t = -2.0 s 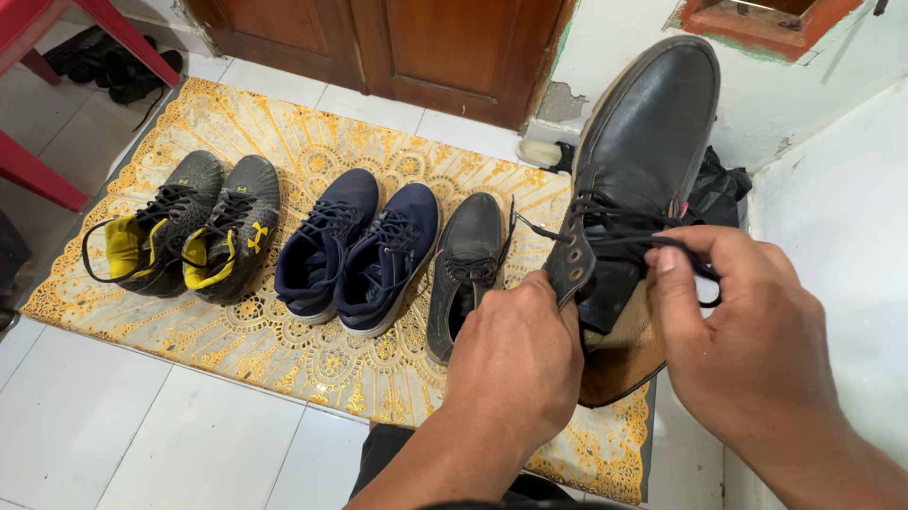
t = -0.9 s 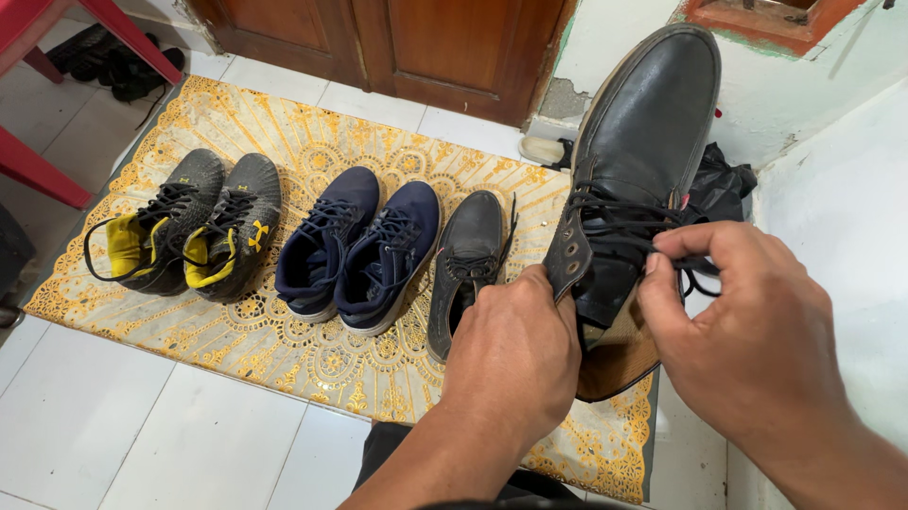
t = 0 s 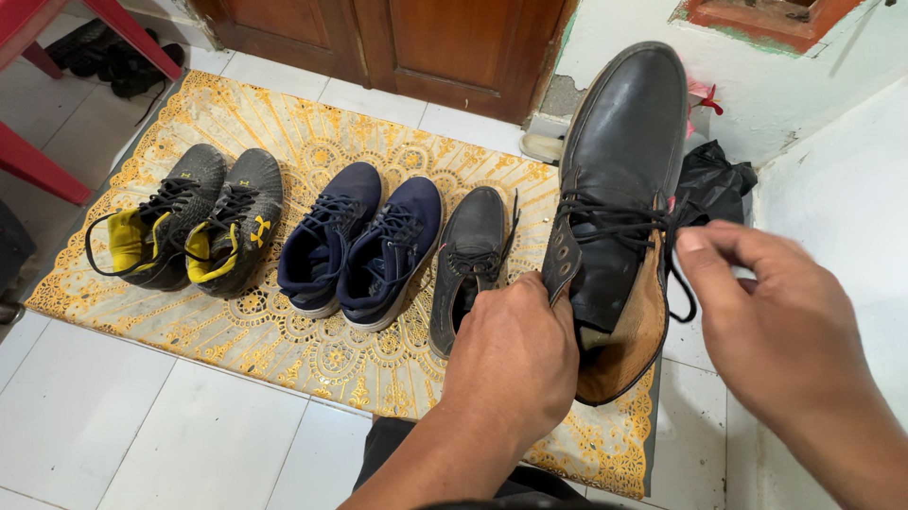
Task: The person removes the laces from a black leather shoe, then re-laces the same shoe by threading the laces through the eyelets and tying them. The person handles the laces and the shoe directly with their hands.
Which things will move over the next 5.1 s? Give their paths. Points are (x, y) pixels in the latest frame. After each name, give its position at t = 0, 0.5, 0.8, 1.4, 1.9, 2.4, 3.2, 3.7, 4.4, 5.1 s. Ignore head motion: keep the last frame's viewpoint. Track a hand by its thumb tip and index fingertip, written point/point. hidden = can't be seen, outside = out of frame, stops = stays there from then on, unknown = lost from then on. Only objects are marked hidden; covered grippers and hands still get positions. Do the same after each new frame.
black leather shoe with tan lining: (616, 217) (609, 209) (608, 212) (596, 205) (589, 236) (589, 236) (589, 244) (591, 253) (590, 262) (584, 256)
black shoelace: (638, 224) (610, 217) (608, 222) (594, 207) (586, 244) (595, 248) (605, 255) (624, 264) (619, 268) (602, 252)
left hand: (562, 292)/(541, 320) (560, 269)/(530, 315) (567, 259)/(528, 293) (547, 276)/(540, 294) (523, 288)/(515, 240) (560, 309)/(584, 257) (587, 280)/(575, 269) (580, 290)/(602, 259) (601, 310)/(593, 287) (570, 238)/(564, 234)
right hand: (690, 243)/(700, 247) (646, 290)/(612, 308) (652, 302)/(654, 323) (655, 275)/(652, 298) (631, 302)/(633, 315) (648, 306)/(640, 276) (649, 314)/(644, 291) (652, 316)/(642, 299) (650, 322)/(641, 308) (650, 314)/(647, 287)

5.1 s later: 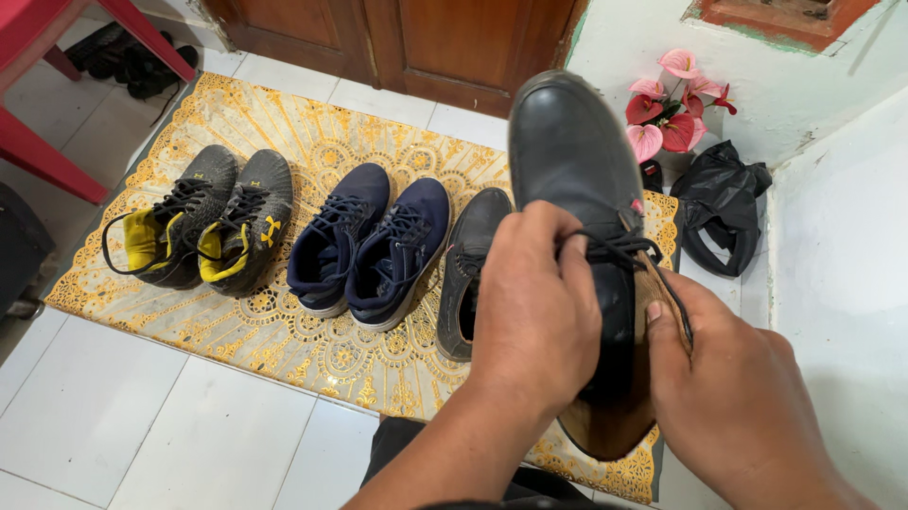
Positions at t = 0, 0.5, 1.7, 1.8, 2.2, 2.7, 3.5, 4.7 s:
black leather shoe with tan lining: (593, 252) (590, 269) (597, 276) (596, 275) (599, 273) (597, 269) (594, 280) (593, 280)
black shoelace: (610, 248) (604, 260) (597, 268) (591, 269) (613, 265) (595, 259) (610, 267) (618, 267)
left hand: (578, 234)/(573, 230) (590, 276)/(582, 253) (562, 252)/(550, 260) (543, 250)/(535, 260) (590, 283)/(580, 284) (567, 269)/(564, 237) (590, 246)/(576, 255) (591, 287)/(577, 293)
right hand: (660, 311)/(657, 284) (653, 321)/(646, 296) (664, 307)/(668, 297) (670, 315)/(670, 299) (671, 313)/(669, 299) (670, 313)/(671, 299) (661, 320)/(658, 308) (659, 322)/(647, 310)

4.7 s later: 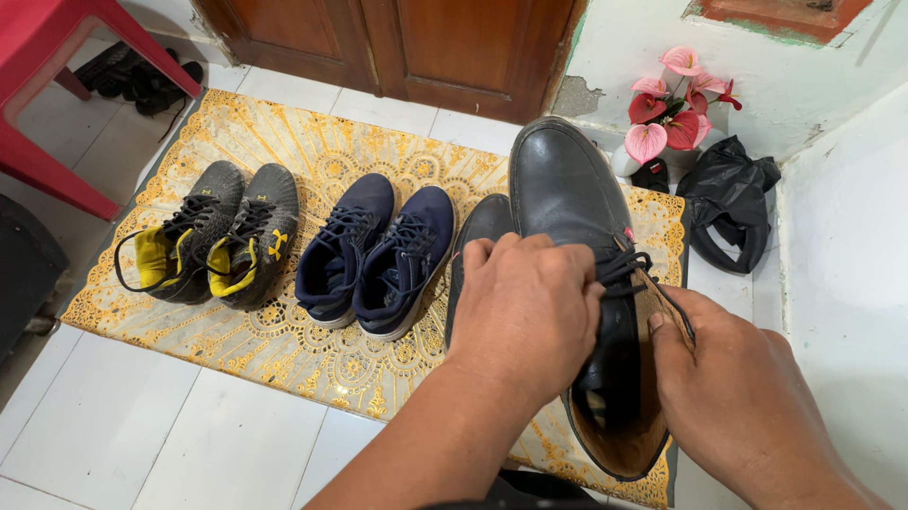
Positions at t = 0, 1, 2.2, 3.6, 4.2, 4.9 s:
black shoelace: (619, 268) (614, 274) (613, 273) (602, 269) (600, 273) (622, 266)
left hand: (592, 289)/(578, 295) (581, 285)/(572, 284) (591, 285)/(569, 286) (546, 262)/(553, 269) (560, 262)/(534, 267) (594, 289)/(584, 289)
right hand: (664, 321)/(652, 309) (662, 317)/(654, 313) (667, 322)/(658, 311) (670, 313)/(665, 303) (674, 313)/(671, 298) (670, 317)/(658, 305)

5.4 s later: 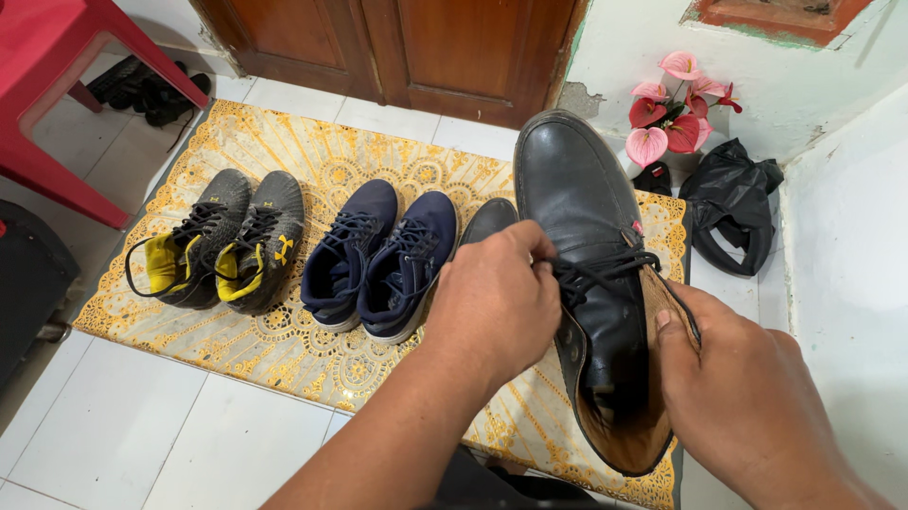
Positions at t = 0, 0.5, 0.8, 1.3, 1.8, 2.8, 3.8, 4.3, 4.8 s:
black leather shoe with tan lining: (596, 279) (605, 270) (621, 255) (616, 258) (600, 278) (578, 260) (606, 253) (608, 251) (605, 245)
black shoelace: (596, 271) (586, 264) (593, 256) (602, 257) (597, 268) (606, 258) (599, 242) (605, 242) (600, 235)
left hand: (543, 266)/(546, 263) (518, 269)/(501, 272) (511, 283)/(490, 254) (551, 284)/(539, 288) (567, 242)/(564, 235) (750, 368)/(783, 305) (545, 261)/(546, 255) (558, 274)/(556, 274) (538, 245)/(532, 256)
right hand: (667, 318)/(663, 297) (675, 313)/(676, 288) (689, 307)/(688, 280) (686, 309)/(683, 281) (672, 323)/(668, 306) (654, 362)/(657, 333) (673, 306)/(679, 286) (679, 305)/(687, 282) (681, 304)/(689, 280)

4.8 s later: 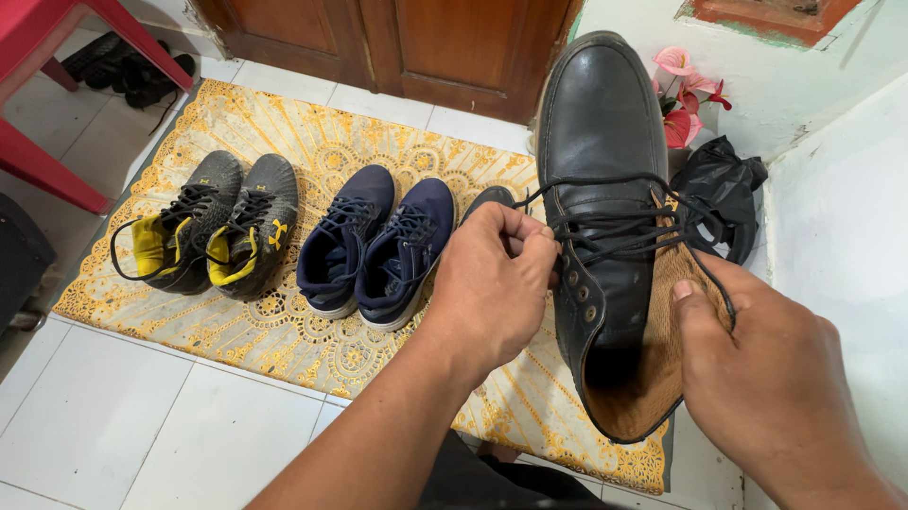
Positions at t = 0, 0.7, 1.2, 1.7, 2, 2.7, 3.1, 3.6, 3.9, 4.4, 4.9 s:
black leather shoe with tan lining: (610, 237) (613, 235) (598, 244) (601, 243) (604, 243) (607, 248) (588, 257) (612, 252) (613, 250) (622, 248) (640, 247)
black shoelace: (610, 224) (609, 224) (620, 240) (609, 238) (605, 237) (601, 235) (596, 237) (584, 237) (570, 238) (561, 231) (533, 233)
left hand: (548, 233)/(541, 245) (534, 225)/(526, 228) (609, 279)/(599, 241) (565, 259)/(544, 229) (547, 252)/(556, 242) (539, 244)/(541, 250) (549, 242)/(547, 238) (494, 227)/(491, 243) (453, 208)/(446, 227) (391, 175)/(395, 183) (255, 146)/(240, 136)
right hand: (685, 294)/(691, 272) (681, 290)/(688, 268) (671, 295)/(665, 258) (677, 298)/(678, 269) (680, 295)/(687, 269) (677, 297)/(684, 271) (669, 301)/(670, 276) (688, 299)/(698, 277) (687, 296)/(697, 275) (700, 296)/(701, 271) (711, 295)/(720, 277)

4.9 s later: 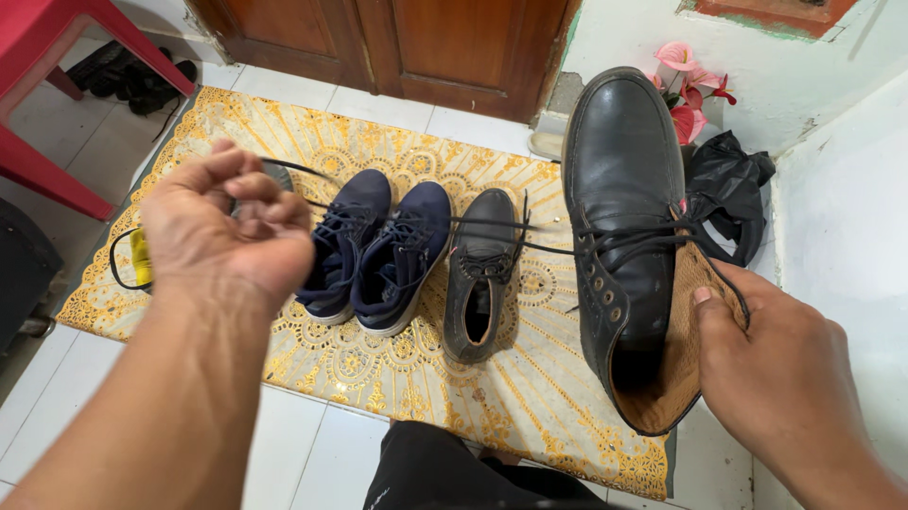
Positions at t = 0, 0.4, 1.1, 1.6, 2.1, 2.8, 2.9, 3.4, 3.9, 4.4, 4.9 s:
black leather shoe with tan lining: (634, 248) (631, 243) (625, 218) (621, 230) (610, 232) (612, 236) (624, 237) (607, 232) (599, 235) (610, 238) (604, 243)
black shoelace: (525, 237) (617, 236) (615, 218) (580, 231) (599, 235) (604, 235) (590, 234) (605, 240) (638, 255) (589, 240) (604, 244)
left hand: (242, 157)/(226, 148) (480, 220)/(452, 237) (575, 264)/(569, 291) (572, 282)/(556, 310) (555, 273)/(542, 301) (562, 287)/(546, 307) (572, 291)/(556, 309) (562, 287)/(542, 305) (552, 290)/(534, 305) (562, 295)/(542, 312) (557, 297)/(538, 314)
right hand: (706, 296)/(715, 277) (700, 297)/(701, 275) (665, 277)/(701, 229) (601, 283)/(599, 260) (621, 304)/(661, 305) (627, 281)/(643, 246) (600, 290)/(613, 244) (616, 314)/(619, 299) (768, 237)/(770, 264) (599, 299)/(609, 264) (653, 266)/(653, 270)

